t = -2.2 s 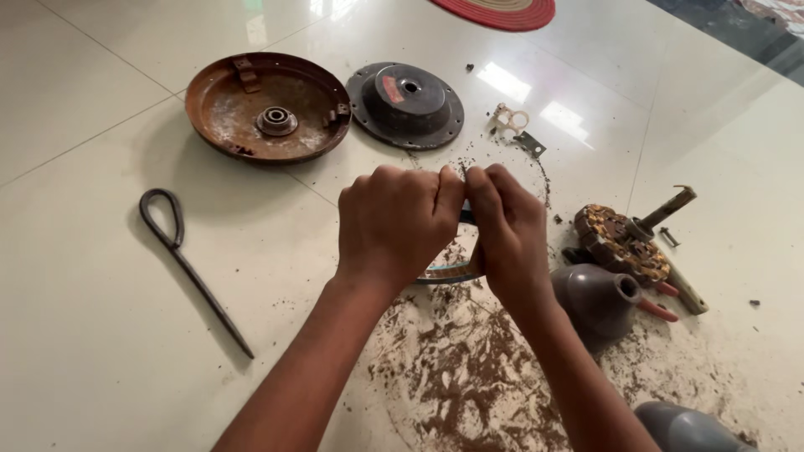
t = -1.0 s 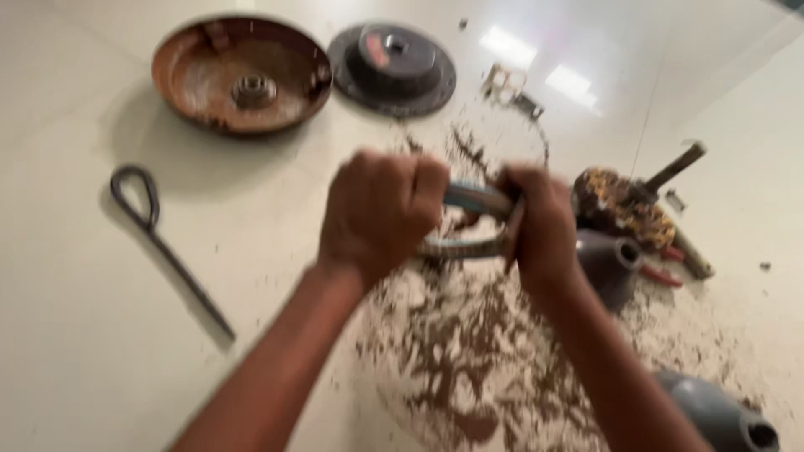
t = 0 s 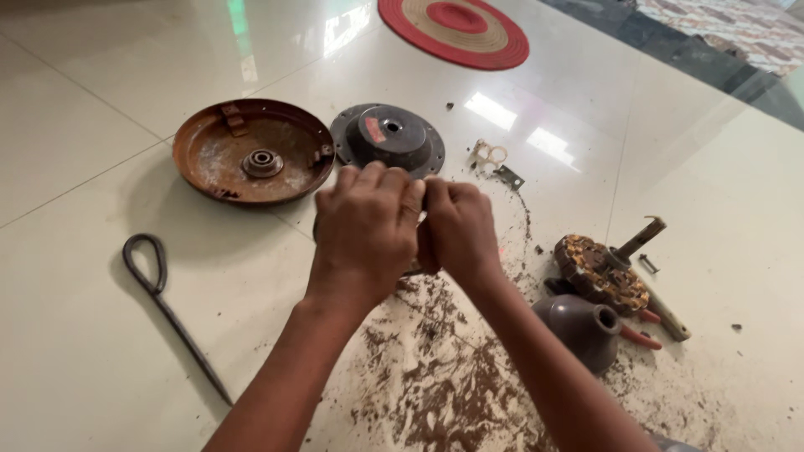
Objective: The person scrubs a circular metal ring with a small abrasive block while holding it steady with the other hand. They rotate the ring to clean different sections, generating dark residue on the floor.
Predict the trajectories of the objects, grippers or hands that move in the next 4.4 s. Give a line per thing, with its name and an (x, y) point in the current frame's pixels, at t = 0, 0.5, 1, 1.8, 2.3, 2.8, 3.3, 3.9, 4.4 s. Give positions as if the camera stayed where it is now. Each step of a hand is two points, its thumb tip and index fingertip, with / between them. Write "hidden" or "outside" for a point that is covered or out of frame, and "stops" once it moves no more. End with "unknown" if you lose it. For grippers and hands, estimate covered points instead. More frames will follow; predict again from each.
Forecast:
metal ring with blue rim: (415, 232) (402, 243) (397, 246) (404, 254) (415, 256) (419, 257) (410, 255) (403, 264) (377, 268)
brown abrasive piece: (427, 247) (448, 270) (438, 276) (428, 287) (458, 296) (463, 291) (464, 288) (464, 352) (475, 266)
left hand: (419, 187)/(404, 188) (404, 184)/(383, 217) (395, 194)/(380, 228) (393, 192)/(377, 233) (402, 200)/(389, 248) (401, 188)/(393, 244) (417, 190)/(400, 227) (396, 200)/(395, 214) (362, 188)/(354, 246)
right hand: (434, 176)/(424, 227) (458, 219)/(429, 232) (458, 213)/(415, 220) (472, 212)/(423, 218) (504, 208)/(438, 207) (526, 175)/(455, 226) (526, 220)/(485, 243) (442, 364)/(468, 323) (463, 273)/(467, 253)

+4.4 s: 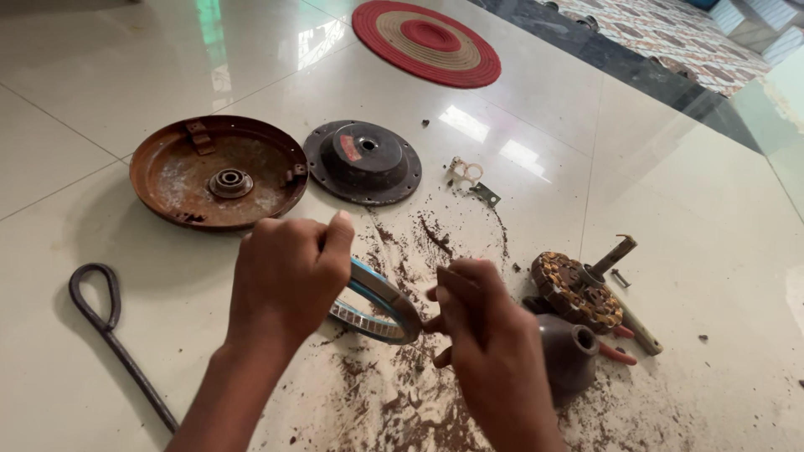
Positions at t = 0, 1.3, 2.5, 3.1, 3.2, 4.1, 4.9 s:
metal ring with blue rim: (358, 295) (404, 278) (336, 337) (331, 316) (334, 312) stops
brown abrasive piece: (457, 289) (454, 272) (440, 343) (408, 331) (409, 326) (402, 282) (419, 317)
left hand: (342, 214)/(334, 272) (429, 265)/(400, 284) (350, 284)/(307, 269) (385, 331)/(354, 270) (388, 321)/(357, 259) (401, 356)/(365, 268) (404, 361)/(372, 280)
right hand: (446, 298)/(449, 276) (452, 282)/(441, 242) (436, 348)/(437, 346) (411, 344)/(409, 330) (414, 342)/(408, 326) (417, 309)/(408, 284) (421, 315)/(412, 290)

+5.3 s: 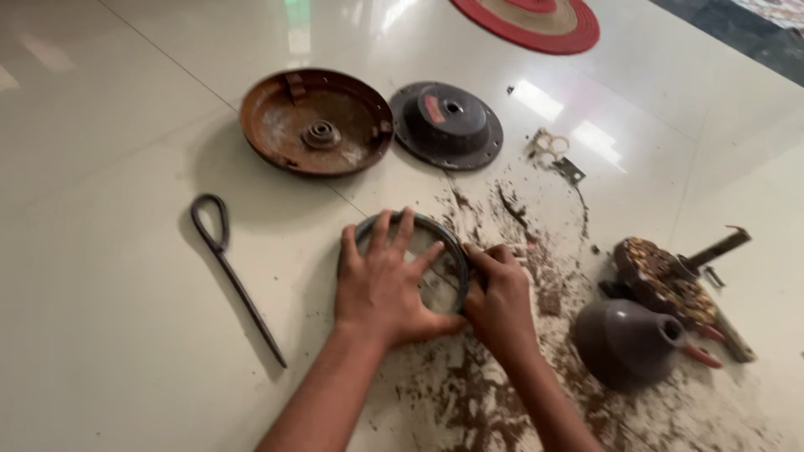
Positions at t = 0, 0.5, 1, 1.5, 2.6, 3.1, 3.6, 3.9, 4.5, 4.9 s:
metal ring with blue rim: (406, 271) (405, 276) (410, 278) (410, 272) (408, 276) (405, 274) (401, 277) (410, 292) (408, 283) (411, 279)
brown abrasive piece: (472, 264) (481, 295) (484, 301) (478, 267) (475, 273) (487, 309) (479, 276) (493, 313) (489, 311) (487, 317)
left hand: (463, 324)/(436, 242) (464, 330)/(440, 255) (465, 338)/(443, 254) (462, 331)/(439, 251) (461, 335)/(438, 256) (442, 343)/(431, 226) (455, 335)/(406, 224) (440, 371)/(425, 241) (448, 355)/(419, 236) (459, 343)/(426, 235)
right hand: (477, 288)/(472, 263) (482, 293)/(473, 266) (487, 303)/(473, 274) (485, 291)/(477, 266) (485, 297)/(473, 268) (489, 324)/(490, 299) (477, 286)/(480, 265) (498, 312)/(497, 311) (488, 308)/(494, 306) (486, 302)/(488, 300)

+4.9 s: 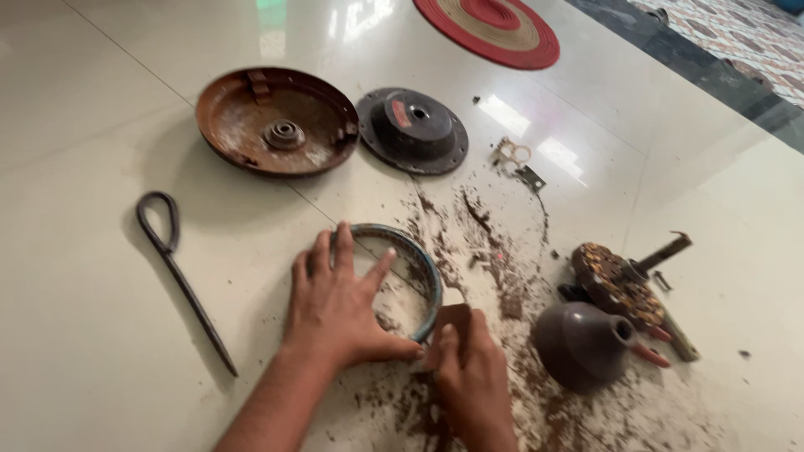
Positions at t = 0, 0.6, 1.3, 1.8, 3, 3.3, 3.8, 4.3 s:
metal ring with blue rim: (374, 289) (383, 278) (387, 276) (385, 271) (389, 266) stops
brown abrasive piece: (451, 326) (463, 319) (466, 315) (467, 305) (472, 278) (472, 286) (475, 285) (472, 305)
left hand: (421, 353)/(390, 244) (433, 340)/(390, 235) (432, 345)/(392, 227) (429, 334)/(390, 225) (431, 327)/(397, 223) (435, 323)/(397, 220) (434, 328)/(397, 227) (432, 328)/(397, 227)
right hand: (450, 311)/(452, 309) (462, 314)/(464, 315) (464, 290)/(464, 289) (463, 295)/(464, 291) (470, 291)/(469, 296) (471, 289)/(472, 294) (468, 285)/(468, 288) (471, 299)/(470, 303)

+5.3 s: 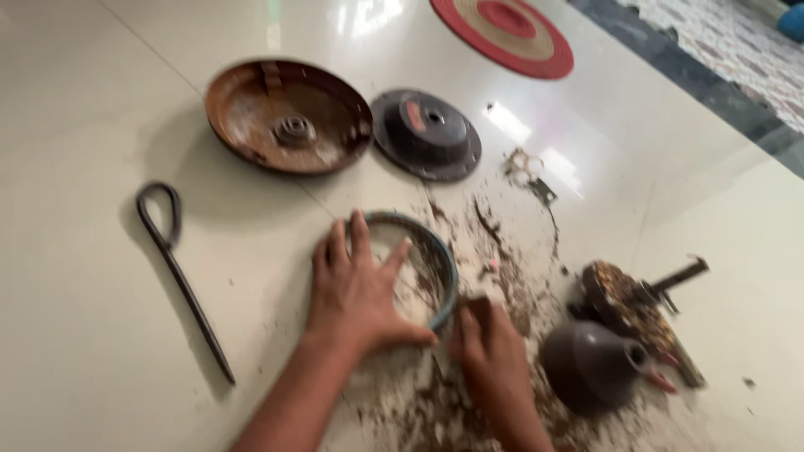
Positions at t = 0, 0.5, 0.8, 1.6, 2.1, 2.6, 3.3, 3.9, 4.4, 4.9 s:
metal ring with blue rim: (391, 276) (390, 275) (372, 269) (375, 273) (379, 274) (378, 271) (381, 264) (369, 267) (372, 263) (375, 259)
brown abrasive piece: (471, 319) (465, 328) (454, 266) (455, 277) (463, 297) (457, 306) (458, 283) (443, 306) (452, 279) (450, 284)
left hand: (434, 346)/(405, 235) (405, 355)/(400, 220) (387, 350)/(369, 219) (403, 350)/(399, 240) (410, 359)/(400, 239) (413, 355)/(398, 240) (417, 333)/(389, 210) (380, 352)/(385, 223) (392, 341)/(387, 225) (398, 337)/(389, 227)
right hand: (469, 309)/(471, 308) (463, 322)/(462, 325) (455, 266)/(457, 265) (453, 283)/(451, 282) (464, 295)/(463, 300) (459, 290)/(456, 294) (457, 276)/(460, 276) (445, 294)/(442, 293) (450, 282)/(448, 284) (450, 285)/(451, 286)

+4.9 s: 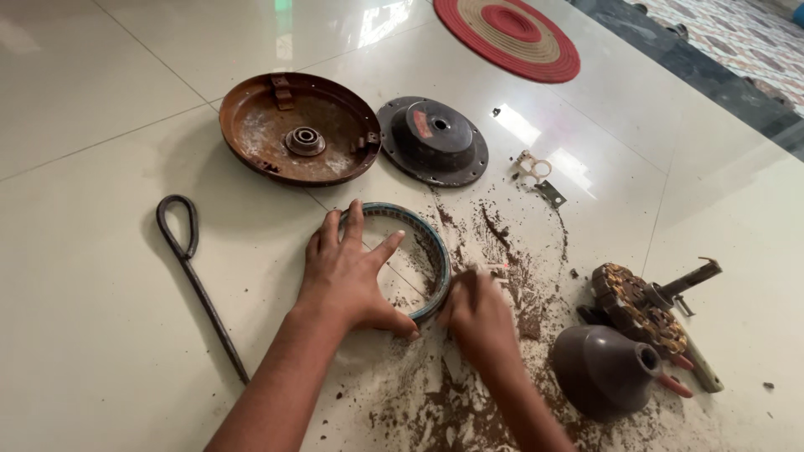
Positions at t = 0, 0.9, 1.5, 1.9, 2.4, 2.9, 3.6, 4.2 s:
brown abrasive piece: (460, 289) (464, 275) (465, 299) (467, 295) (471, 285) (467, 273) (474, 275) (476, 292)
left hand: (408, 342)/(398, 232) (413, 339)/(399, 233) (411, 345)/(397, 241) (416, 342)/(399, 238) (414, 343)/(402, 237) (412, 338)/(399, 241) (431, 329)/(398, 211) (425, 328)/(384, 216)
right hand: (460, 290)/(461, 290) (465, 266)/(463, 263) (463, 278)/(461, 274) (467, 286)/(466, 283) (472, 291)/(473, 288) (467, 270)/(462, 270) (472, 271)/(472, 271) (475, 285)/(480, 277)

